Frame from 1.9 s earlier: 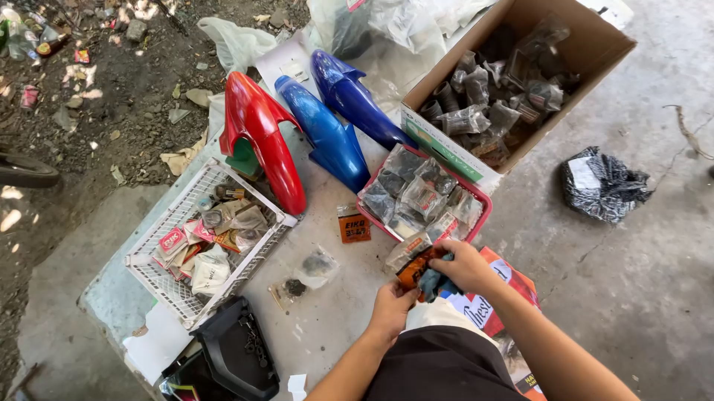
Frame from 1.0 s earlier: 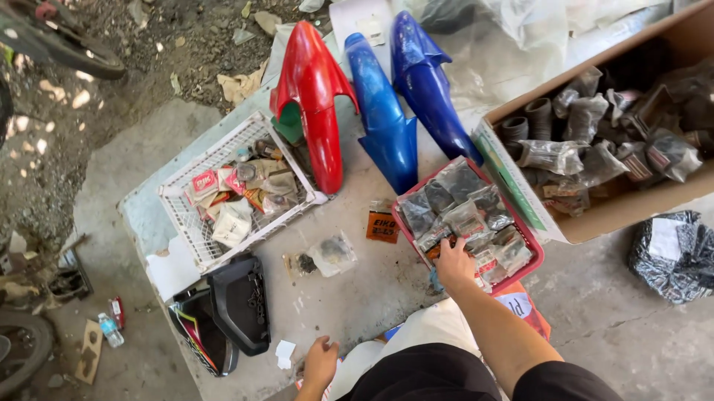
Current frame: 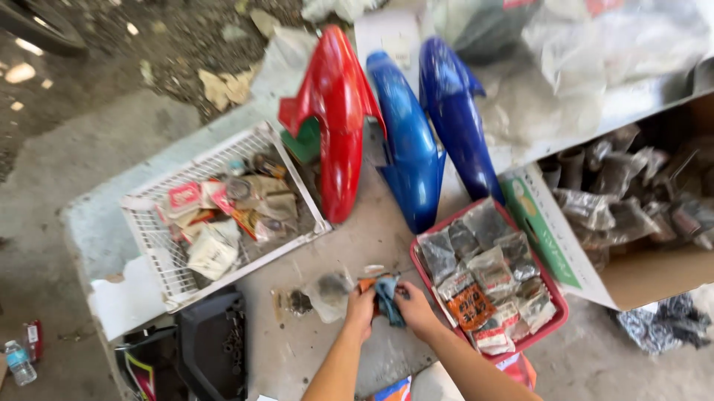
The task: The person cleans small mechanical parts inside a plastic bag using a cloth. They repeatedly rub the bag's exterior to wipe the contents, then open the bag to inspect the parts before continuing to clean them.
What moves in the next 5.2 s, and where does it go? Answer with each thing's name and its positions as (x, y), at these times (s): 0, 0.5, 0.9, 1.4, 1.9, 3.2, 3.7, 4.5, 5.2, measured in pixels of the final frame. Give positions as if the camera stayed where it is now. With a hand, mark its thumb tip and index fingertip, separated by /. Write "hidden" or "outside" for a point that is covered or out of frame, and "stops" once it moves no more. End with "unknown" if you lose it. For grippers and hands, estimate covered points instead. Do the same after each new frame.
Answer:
blue-grey cloth: (388, 299) (283, 339) outside outside outside (426, 314) (400, 262) (367, 270) (386, 249)
orange EIKO parts packet: (371, 288) (324, 277) (303, 318) outside outside (385, 308) (371, 275) (358, 264) (360, 269)
left hand: (374, 288)/(379, 281) (303, 310)/(312, 285) (263, 367)/(284, 339) outside/(278, 381) outside (370, 309)/(364, 295) (372, 276)/(350, 263) (352, 263)/(342, 256) (350, 264)/(339, 255)
right hand: (394, 296)/(390, 287) (321, 394)/(293, 353) outside outside outside (431, 305)/(414, 294) (390, 262)/(398, 251) (359, 271)/(356, 263) (377, 248)/(378, 245)

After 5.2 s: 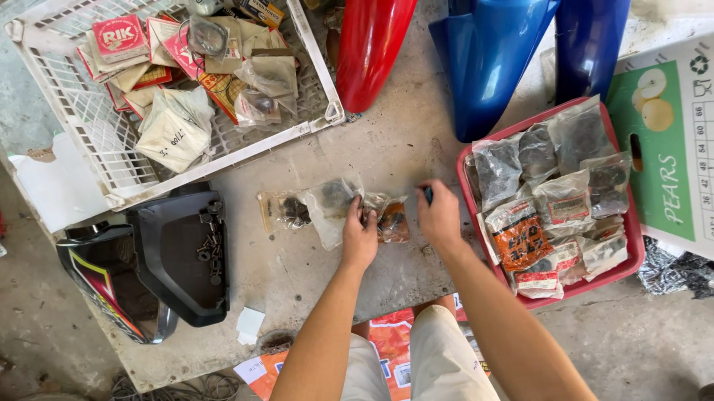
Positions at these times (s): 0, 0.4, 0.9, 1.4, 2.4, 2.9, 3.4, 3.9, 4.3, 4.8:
blue-grey cloth: (427, 195) (428, 252) (480, 303) outside hidden hidden hidden outside outside outside
orange EIKO parts packet: (386, 218) (393, 228) (430, 280) outside outside outside outside outside outside outside
left hand: (375, 213)/(359, 196) (374, 222)/(364, 207) (417, 277)/(386, 237) outside unknown
right hand: (415, 193)/(416, 189) (415, 225)/(420, 217) (458, 287)/(457, 278) outside unknown

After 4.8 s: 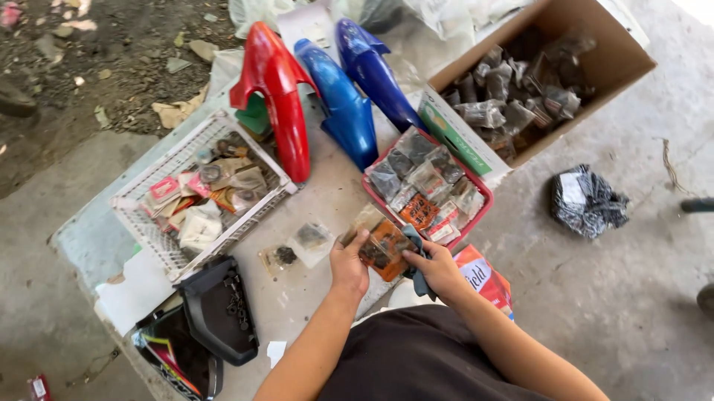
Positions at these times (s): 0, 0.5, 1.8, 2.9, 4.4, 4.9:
blue-grey cloth: (417, 262) (500, 220) (469, 212) (305, 273) (262, 187) (198, 285)
orange EIKO parts packet: (382, 244) (460, 210) (466, 201) (452, 192) stops
cloudy plastic bag of dark parts: (311, 241) (311, 241) (311, 241) (311, 241) (294, 246) (282, 235)
left hand: (368, 229)/(356, 230) (450, 201)/(438, 199) (458, 210)/(464, 198) (285, 281)/(277, 289) (281, 312)/(267, 253) (272, 285)/(253, 257)
right hand: (403, 253)/(405, 253) (484, 210)/(489, 212) (472, 223)/(470, 200) (302, 282)/(301, 265) (273, 177)/(260, 167) (215, 303)/(197, 294)

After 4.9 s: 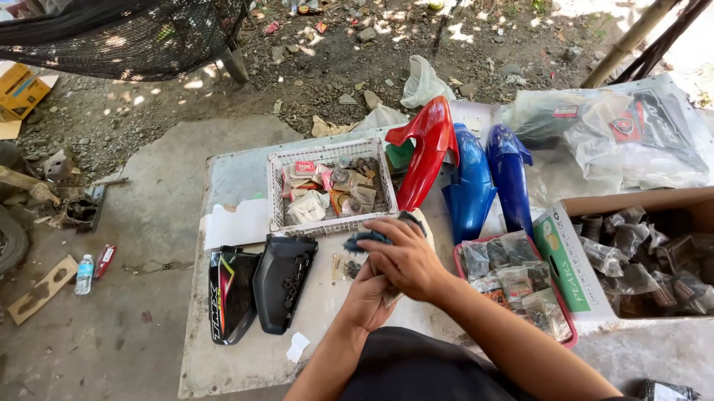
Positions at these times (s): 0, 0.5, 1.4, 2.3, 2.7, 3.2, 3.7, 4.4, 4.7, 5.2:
blue-grey cloth: (369, 238) (395, 220) (367, 236) (385, 259) (384, 261) (416, 230) (447, 275) (462, 240) (477, 220) (447, 235)
cloudy plastic bag of dark parts: (404, 251) (384, 260) (381, 278) (363, 264) (364, 266) (394, 266) (398, 268) (409, 262) (410, 271) (402, 273)
left hand: (395, 275)/(393, 248) (368, 252)/(387, 245) (360, 256)/(377, 250) (364, 247)/(373, 260) (367, 247)/(376, 262) (390, 256)/(390, 251) (403, 276)/(390, 242) (391, 271)/(387, 248) (379, 264)/(380, 244) (346, 256)/(377, 255)
right hand: (374, 256)/(362, 244) (406, 238)/(393, 219) (377, 235)/(369, 231) (380, 254)/(375, 262) (379, 253)/(386, 270) (406, 232)/(406, 228) (416, 264)/(405, 250) (452, 234)/(449, 221) (464, 225)/(468, 213) (440, 235)/(441, 225)

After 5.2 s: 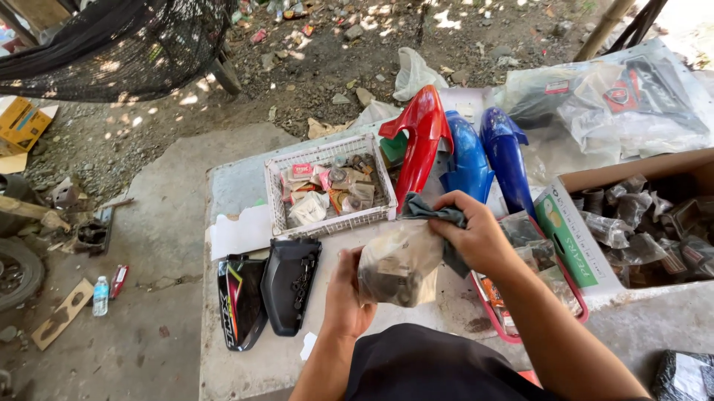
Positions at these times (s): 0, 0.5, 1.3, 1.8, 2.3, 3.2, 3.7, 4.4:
blue-grey cloth: (437, 223) (371, 228) (367, 239) (427, 235) (387, 259) (293, 281) outside outside
cloudy plastic bag of dark parts: (400, 265) (381, 268) (388, 273) (388, 250) (386, 238) (282, 267) outside outside
left hand: (342, 252)/(373, 249) (362, 248)/(387, 239) (368, 255)/(388, 243) (371, 249)/(375, 228) (357, 244)/(385, 236) (268, 290)/(270, 258) outside outside
right hand: (430, 223)/(431, 213) (383, 263)/(370, 230) (379, 263)/(366, 235) (418, 208)/(433, 234) (399, 285)/(382, 246) (311, 293)/(284, 278) outside outside

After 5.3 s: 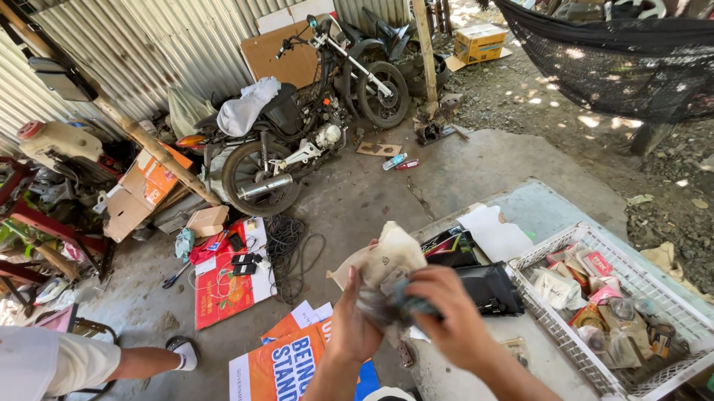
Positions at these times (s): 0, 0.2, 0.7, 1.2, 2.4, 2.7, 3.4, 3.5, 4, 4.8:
blue-grey cloth: (406, 301) (469, 304) (578, 363) outside outside (625, 400) outside outside outside outside
cloudy plastic bag of dark parts: (382, 273) (403, 286) (511, 370) outside outside outside outside outside outside outside
left hand: (352, 269)/(376, 244) (360, 264)/(402, 247) (485, 359)/(495, 361) outside (540, 309)/(605, 349) (562, 384)/outside (574, 352)/(631, 366) (575, 326)/(643, 377) (606, 371)/(650, 372) (609, 362)/(665, 368)
right hand: (409, 313)/(403, 294) (478, 293)/(467, 277) (579, 364)/(592, 348) outside outside outside/(636, 388) outside outside outside outside

